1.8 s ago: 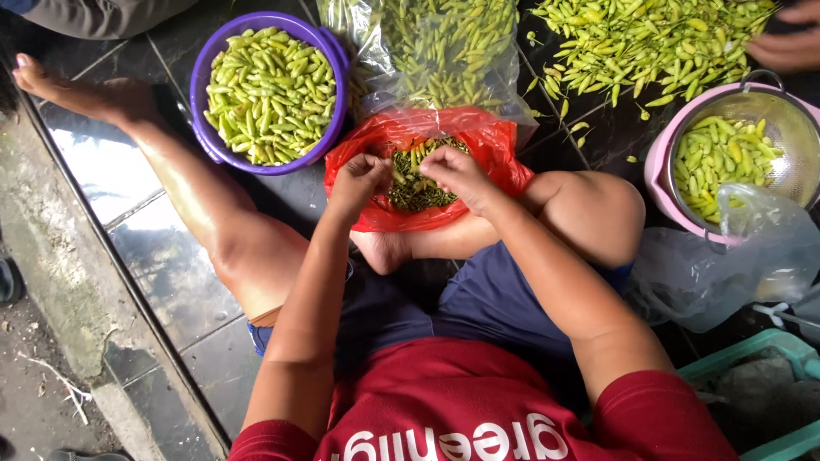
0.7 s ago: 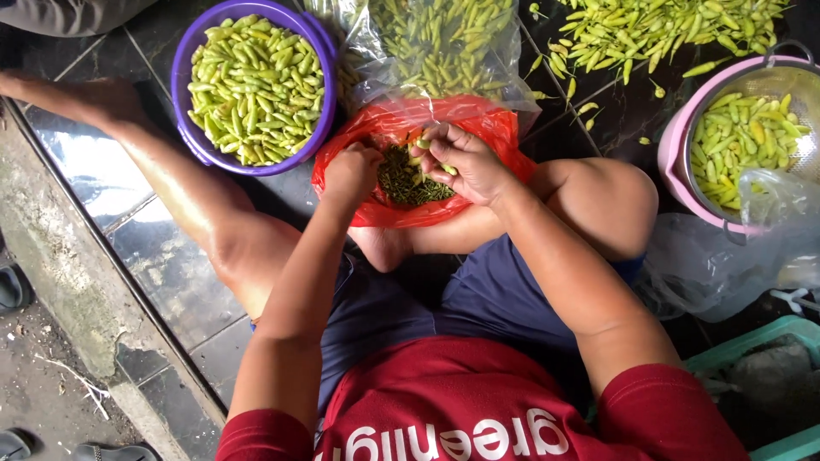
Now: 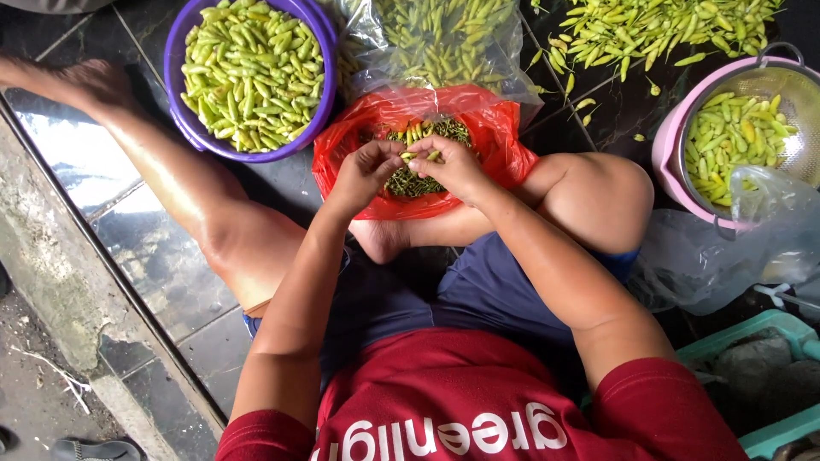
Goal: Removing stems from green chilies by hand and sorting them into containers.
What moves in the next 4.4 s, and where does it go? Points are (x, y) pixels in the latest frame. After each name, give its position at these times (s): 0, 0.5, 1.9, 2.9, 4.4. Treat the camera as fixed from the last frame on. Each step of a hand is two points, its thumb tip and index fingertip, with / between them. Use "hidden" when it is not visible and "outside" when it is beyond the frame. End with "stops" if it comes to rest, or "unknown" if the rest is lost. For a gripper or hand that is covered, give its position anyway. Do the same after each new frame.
handful of green chilies: (423, 156) (423, 162) (444, 161) (437, 168) (432, 159)
left hand: (402, 163)/(402, 150) (411, 171)/(409, 169) (415, 163)/(410, 156) (383, 149)/(387, 159) (409, 166)/(411, 171)
right hand: (411, 164)/(411, 149) (415, 161)/(414, 156) (435, 139)/(433, 135) (421, 149)/(420, 147) (421, 166)/(424, 153)

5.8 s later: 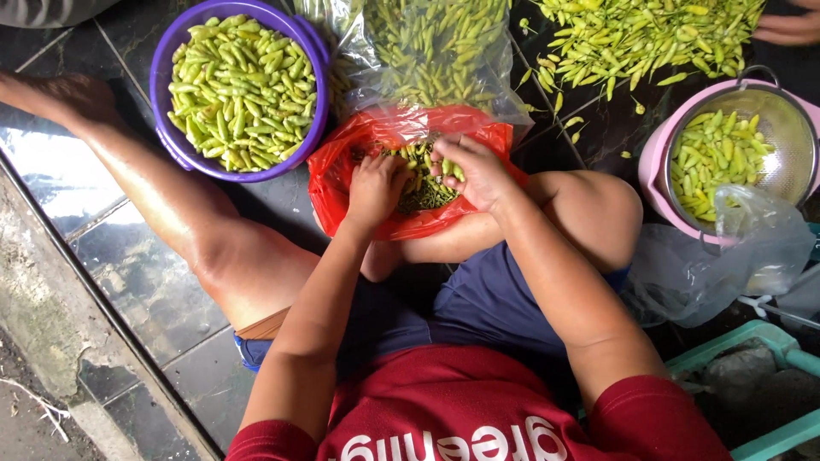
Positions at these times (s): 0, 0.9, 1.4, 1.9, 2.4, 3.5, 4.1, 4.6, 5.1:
handful of green chilies: (451, 168) (418, 172) (442, 179) (448, 164) (429, 171) (444, 164) (430, 172) (443, 169) (448, 158)
left hand: (409, 175)/(403, 164) (395, 173)/(398, 182) (386, 167)/(389, 178) (416, 177)/(402, 180) (403, 176)/(408, 185) (410, 194)/(405, 190) (405, 188)/(404, 186) (410, 189)/(405, 185) (416, 177)/(412, 175)
right hand: (439, 142)/(439, 143) (413, 177)/(413, 166) (425, 161)/(422, 152) (445, 136)/(441, 141) (411, 174)/(410, 167) (441, 138)/(436, 142) (416, 171)/(416, 167) (430, 155)/(429, 151) (455, 133)/(439, 139)

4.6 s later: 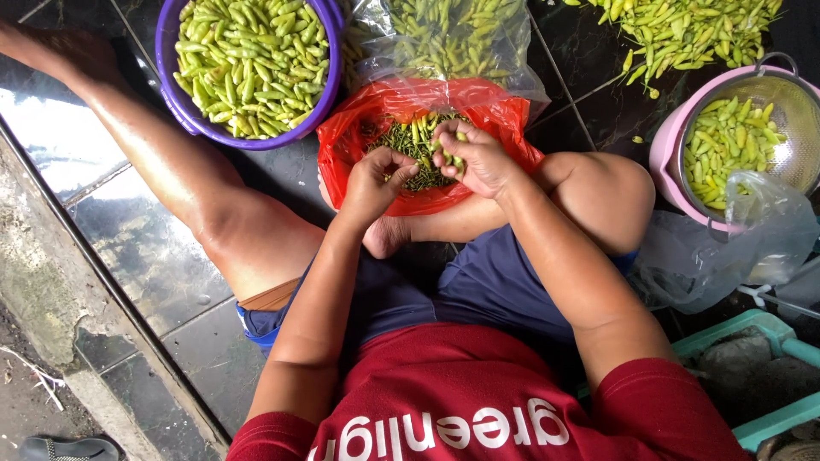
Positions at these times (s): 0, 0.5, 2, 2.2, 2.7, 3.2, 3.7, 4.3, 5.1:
handful of green chilies: (452, 151) (458, 140) (469, 137) (473, 142) (436, 152) (444, 156) (483, 133) (447, 155) (460, 159)
left hand: (418, 170)/(413, 167) (421, 159)/(417, 157) (423, 153)/(412, 151) (425, 156)/(415, 153) (403, 140)/(403, 145) (405, 145)/(412, 151) (436, 160)/(429, 153) (422, 167)/(416, 168) (419, 170)/(417, 167)
right hand: (439, 136)/(438, 131) (467, 114)/(450, 119) (477, 102)/(472, 124) (478, 96)/(480, 131) (416, 152)/(421, 144) (422, 149)/(424, 146) (488, 104)/(479, 107) (429, 151)/(437, 147) (446, 138)/(442, 139)

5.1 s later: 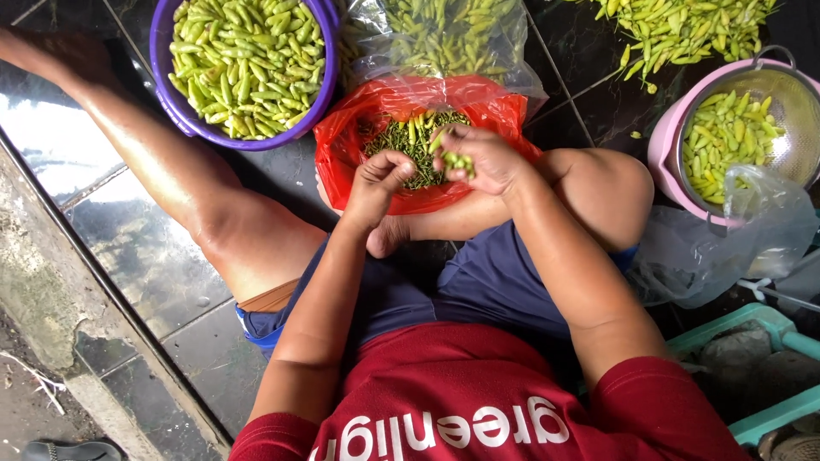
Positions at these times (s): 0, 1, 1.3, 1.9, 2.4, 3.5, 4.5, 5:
handful of green chilies: (455, 158) (473, 138) (471, 141) (437, 150) (439, 157) (487, 139) (464, 152) (480, 142)
left hand: (414, 168)/(412, 165) (436, 159)/(427, 157) (434, 161)/(424, 154) (405, 140)/(405, 150) (404, 147)/(407, 158) (451, 151)/(451, 144) (415, 152)/(415, 153) (445, 159)/(447, 154)
right hand: (441, 136)/(437, 138) (468, 107)/(463, 110) (461, 110)/(460, 110) (416, 154)/(420, 143) (420, 146)/(422, 146) (498, 96)/(478, 112) (451, 124)/(455, 125) (474, 119)/(467, 112)

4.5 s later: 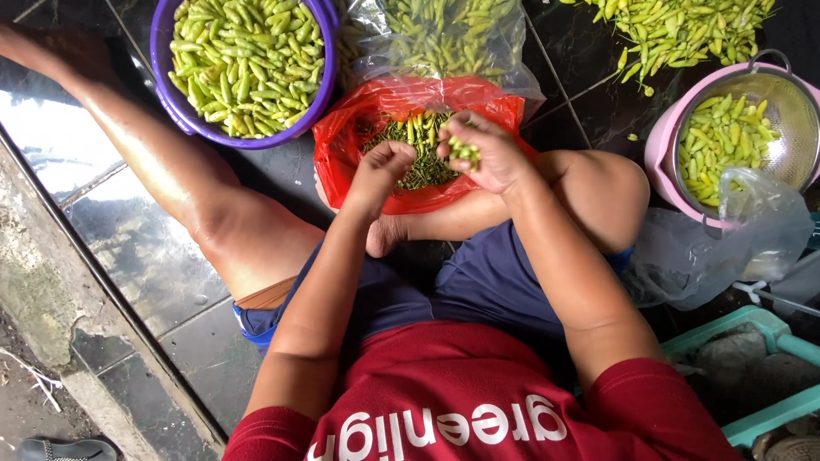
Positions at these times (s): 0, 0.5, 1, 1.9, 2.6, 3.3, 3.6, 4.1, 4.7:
handful of green chilies: (463, 151) (478, 141) (458, 151) (445, 168) (480, 139) (449, 152) (444, 150) (462, 149) (460, 151)
left hand: (414, 151)/(414, 152) (445, 158)/(446, 153) (417, 156)/(411, 152) (419, 170)/(417, 168) (448, 173)/(450, 164) (428, 153)/(423, 144) (412, 153)/(417, 159) (408, 149)/(408, 148) (389, 119)/(389, 112)
right hand: (449, 124)/(453, 124) (472, 119)/(466, 111) (437, 143)/(441, 138) (431, 147)/(428, 148) (489, 105)/(474, 111) (428, 143)/(430, 138) (425, 150)/(424, 144) (450, 124)/(452, 122) (451, 127)/(443, 109)

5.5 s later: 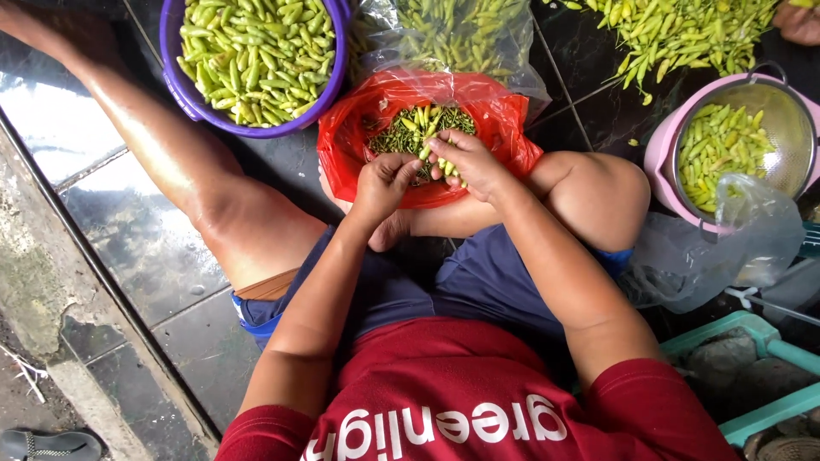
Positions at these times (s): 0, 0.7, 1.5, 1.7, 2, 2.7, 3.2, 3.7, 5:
handful of green chilies: (446, 165) (462, 160) (441, 150) (439, 153) (440, 163) (483, 144) (458, 153) (441, 154) (465, 151)
left hand: (421, 165)/(422, 168) (419, 186)/(408, 188) (404, 137)/(403, 145) (404, 142)/(407, 149) (405, 145)/(411, 155) (439, 135)/(433, 129) (418, 133)/(418, 141) (409, 136)/(410, 149) (427, 154)/(418, 154)
right hand: (431, 139)/(430, 143) (455, 129)/(451, 141) (423, 151)/(427, 136) (425, 148)/(426, 142) (429, 143)/(428, 144) (487, 101)/(485, 123) (440, 145)/(440, 136) (421, 157)/(421, 140) (445, 134)/(450, 128)

